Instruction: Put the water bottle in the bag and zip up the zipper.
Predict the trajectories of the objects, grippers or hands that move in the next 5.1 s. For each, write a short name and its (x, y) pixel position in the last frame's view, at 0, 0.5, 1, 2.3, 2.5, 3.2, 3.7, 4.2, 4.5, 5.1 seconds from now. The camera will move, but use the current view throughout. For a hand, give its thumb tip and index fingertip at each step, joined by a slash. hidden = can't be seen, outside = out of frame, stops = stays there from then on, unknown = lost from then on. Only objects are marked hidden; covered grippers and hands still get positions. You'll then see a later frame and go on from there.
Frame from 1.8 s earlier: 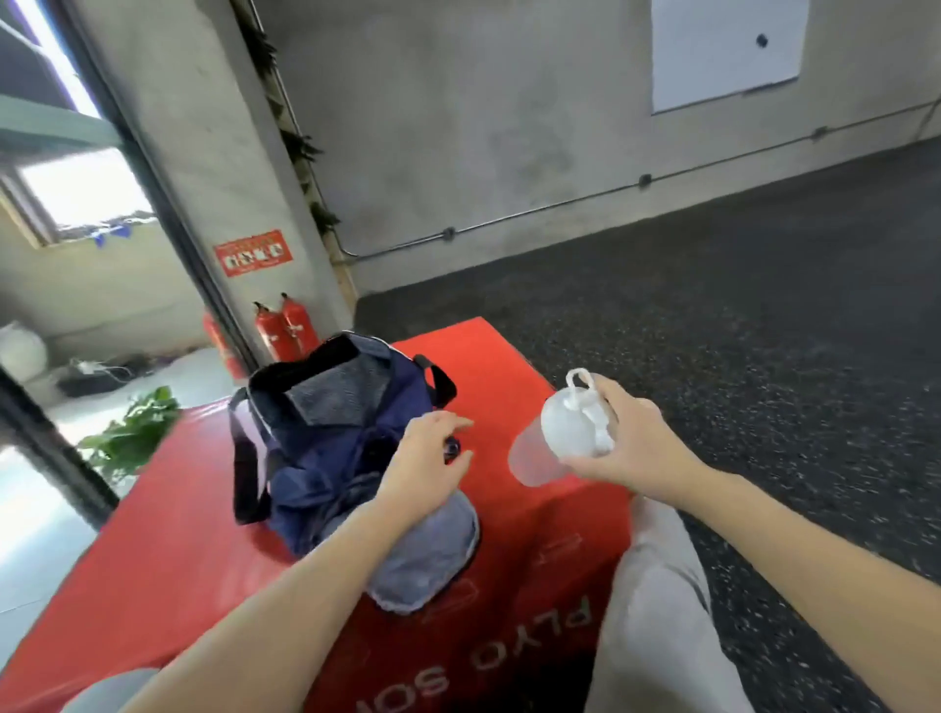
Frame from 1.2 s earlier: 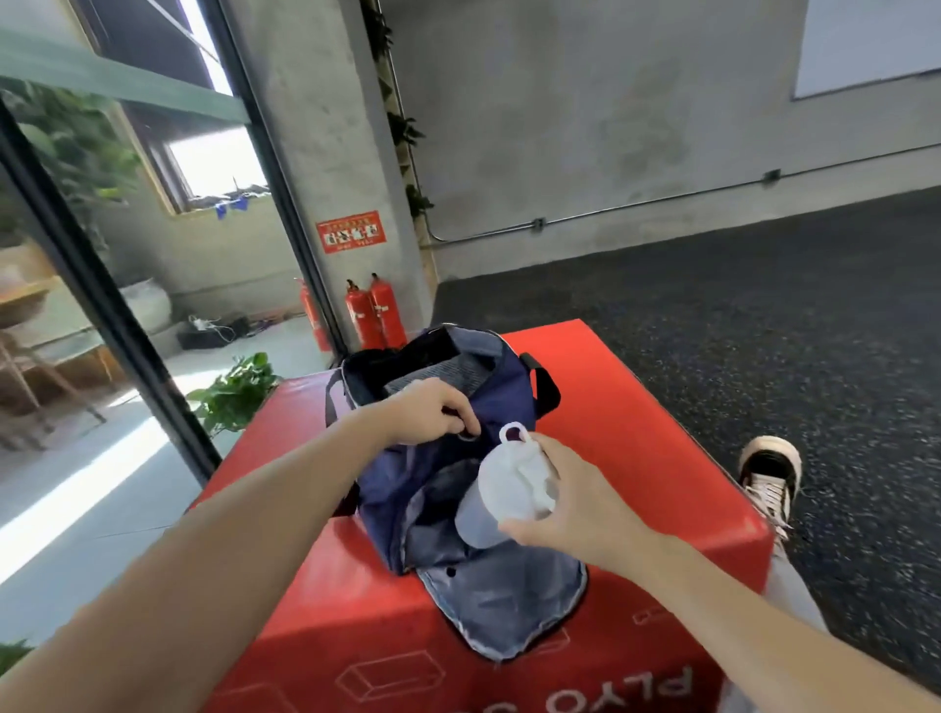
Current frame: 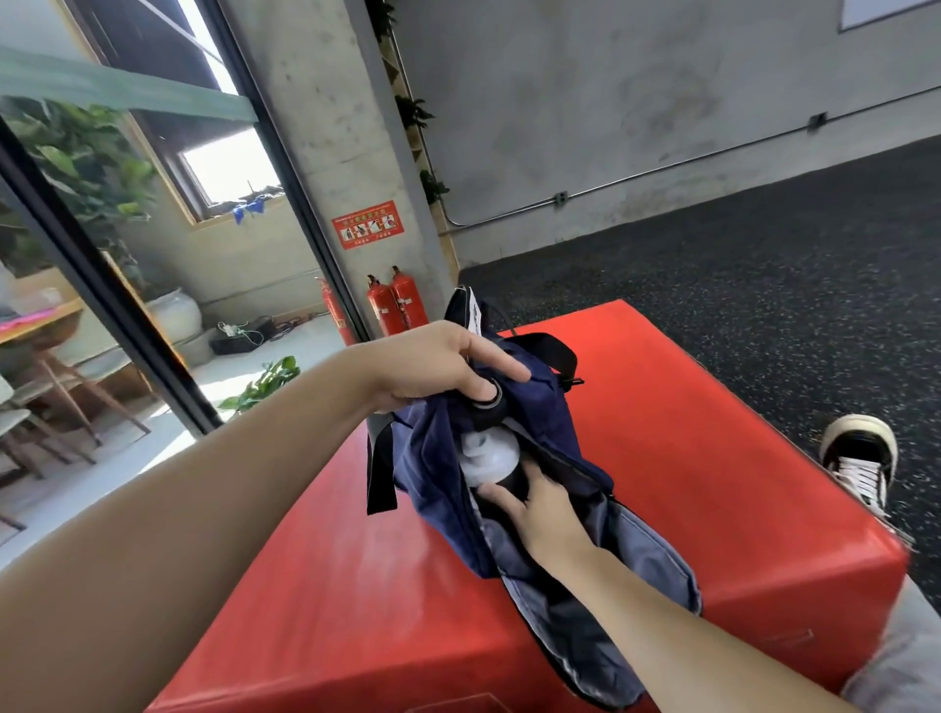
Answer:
translucent water bottle with white lid: (491, 462) (504, 457) (502, 458) hidden hidden hidden hidden hidden hidden (514, 494)
navy blue duffel bag: (493, 463) (514, 452) (512, 455) (473, 425) (476, 419) (458, 401) (458, 399) (458, 397) (460, 398) (454, 413)
left hand: (483, 397)/(521, 381) (503, 387)/(538, 377) (499, 397)/(528, 379) (417, 344)/(427, 331) (429, 350)/(435, 347) (404, 335)/(413, 323) (390, 336)/(398, 333) (434, 330)/(442, 324) (418, 335)/(423, 338) (449, 336)/(460, 339)
right hand: (481, 483)/(504, 450) (469, 482)/(506, 429) (475, 481)/(510, 430) (426, 309)/(417, 318) (438, 345)/(433, 341) (403, 311)/(397, 316) (425, 314)/(421, 318) (437, 311)/(431, 314) (457, 318)/(452, 321) (472, 325)/(471, 330)

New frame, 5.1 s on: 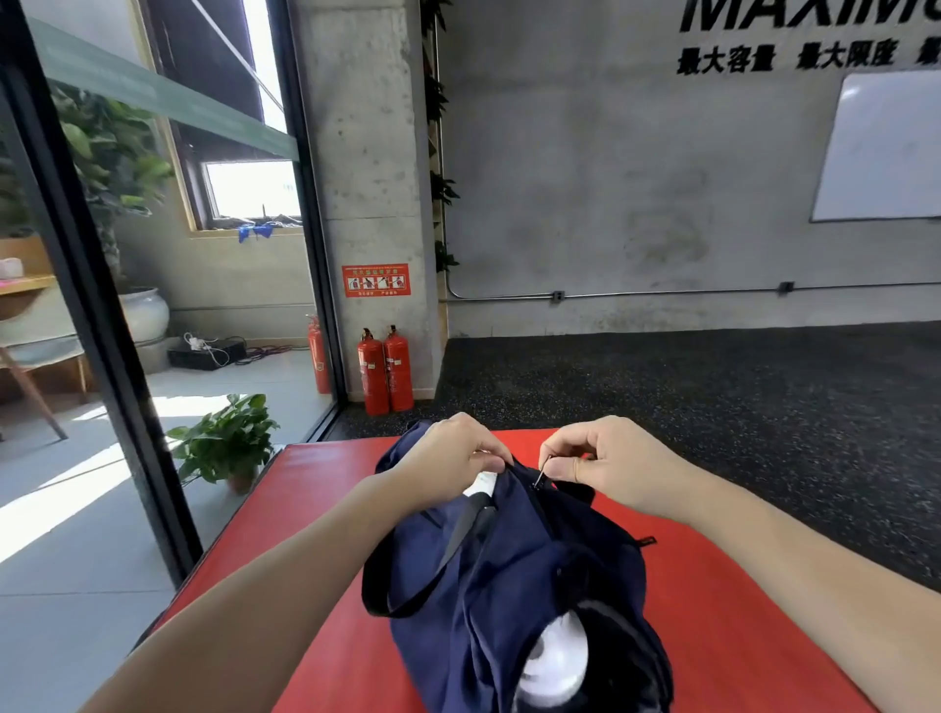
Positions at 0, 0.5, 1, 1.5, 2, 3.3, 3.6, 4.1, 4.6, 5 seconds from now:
navy blue duffel bag: (507, 573) (525, 617) (530, 656) outside (553, 664) (560, 640) (560, 644) (570, 644) (561, 637) (557, 636)
left hand: (499, 463)/(510, 468) (489, 504)/(510, 489) outside/(494, 699) outside outside (664, 675)/(664, 675) (654, 662)/(663, 671) (653, 656)/(666, 666) (646, 663)/(648, 666) (655, 661)/(644, 665)
right hand: (543, 470)/(545, 478) (540, 548)/(551, 532) outside outside outside/(682, 707) (634, 712)/(658, 676) (625, 682)/(633, 660) (630, 694)/(640, 660) (618, 693)/(644, 695) (619, 691)/(640, 691)

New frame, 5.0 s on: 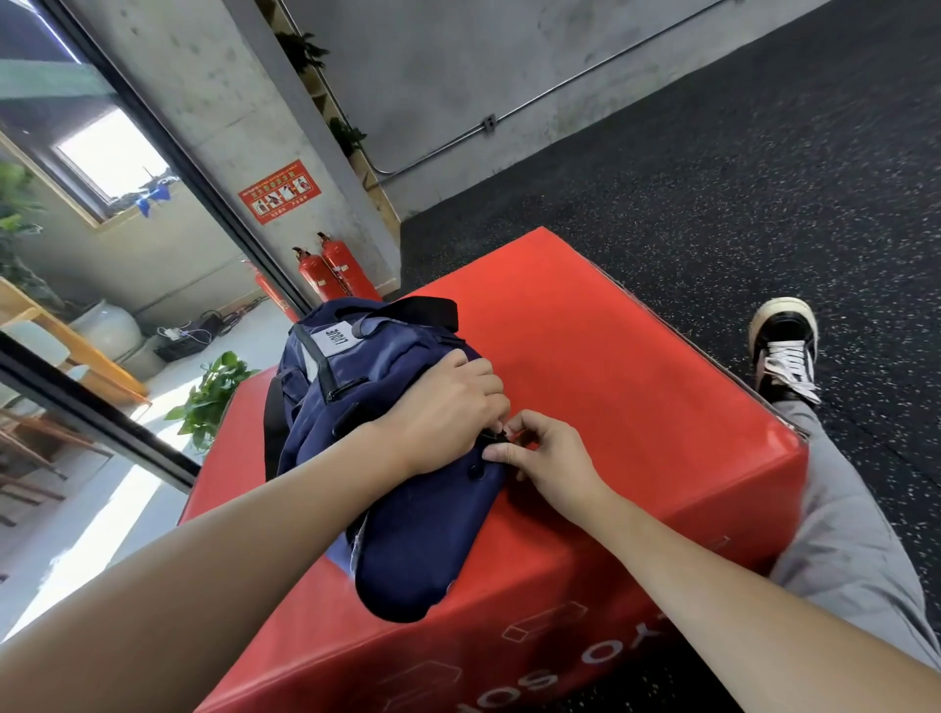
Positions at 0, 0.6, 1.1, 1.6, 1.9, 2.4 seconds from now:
navy blue duffel bag: (385, 434) (395, 434) (383, 435) (334, 474) (328, 478) (356, 429)
left hand: (492, 419)/(487, 426) (430, 364)/(426, 372) (368, 416)/(367, 426) (315, 505)/(337, 502) (405, 599)/(416, 597) (518, 484)/(521, 488)
right hand: (482, 453)/(506, 447) (496, 420)/(510, 400) (492, 381)/(489, 378) (375, 469)/(364, 462) (370, 447)/(376, 448) (430, 375)/(450, 371)

